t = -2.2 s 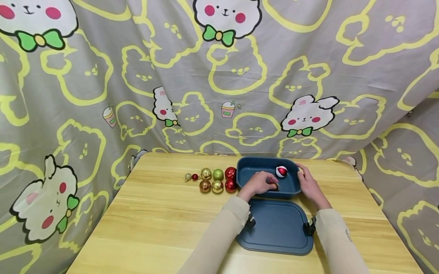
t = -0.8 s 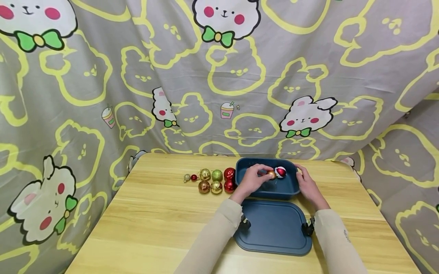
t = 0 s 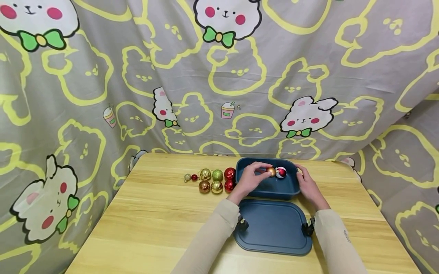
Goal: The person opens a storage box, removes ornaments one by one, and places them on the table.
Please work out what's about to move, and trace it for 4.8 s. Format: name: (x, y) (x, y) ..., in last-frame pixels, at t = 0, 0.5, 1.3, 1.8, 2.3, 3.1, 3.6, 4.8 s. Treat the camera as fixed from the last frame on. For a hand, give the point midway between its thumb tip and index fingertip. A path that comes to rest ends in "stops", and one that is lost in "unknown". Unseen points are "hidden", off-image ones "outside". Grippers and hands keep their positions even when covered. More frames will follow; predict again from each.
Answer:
small orange-gold ball ornament: (271, 172) (266, 172) (258, 172) (250, 171) (236, 172) (207, 174) (194, 178) (192, 184)
left hand: (274, 171) (269, 171) (259, 170) (251, 170) (237, 171) (208, 173) (193, 177) (192, 183)

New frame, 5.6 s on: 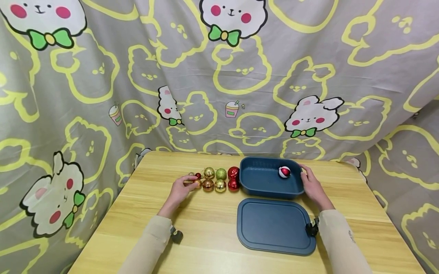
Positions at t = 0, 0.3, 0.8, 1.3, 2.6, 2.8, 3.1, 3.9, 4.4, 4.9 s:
red and white ball ornament: (284, 172) (284, 172) (284, 172) (284, 172) (284, 172) (284, 172) (284, 172) (286, 173) (289, 181) (289, 180)
left hand: (197, 182) (198, 183) (198, 183) (196, 181) (251, 166) (262, 165) (277, 165) (289, 175) (292, 180) (293, 182)

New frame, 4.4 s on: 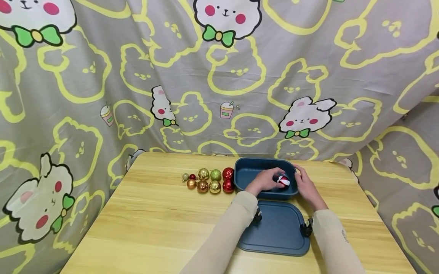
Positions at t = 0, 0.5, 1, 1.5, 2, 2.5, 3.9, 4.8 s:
red and white ball ornament: (283, 181) (283, 181) (283, 174) (287, 172) (281, 169) (270, 168) (241, 174) (225, 177)
left hand: (287, 180) (287, 183) (287, 175) (290, 173) (284, 171) (272, 171) (243, 176) (226, 180)

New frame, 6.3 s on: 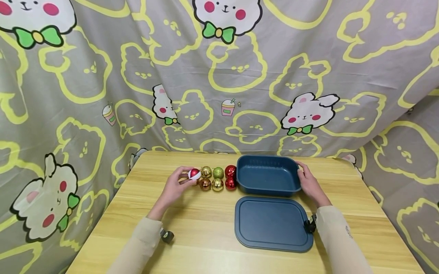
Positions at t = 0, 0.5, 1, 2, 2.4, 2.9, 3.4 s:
red and white ball ornament: (194, 174) (186, 175) (183, 178) (184, 182) stops
left hand: (194, 176) (186, 177) (182, 180) (183, 183) (183, 183) (182, 183) (173, 172)

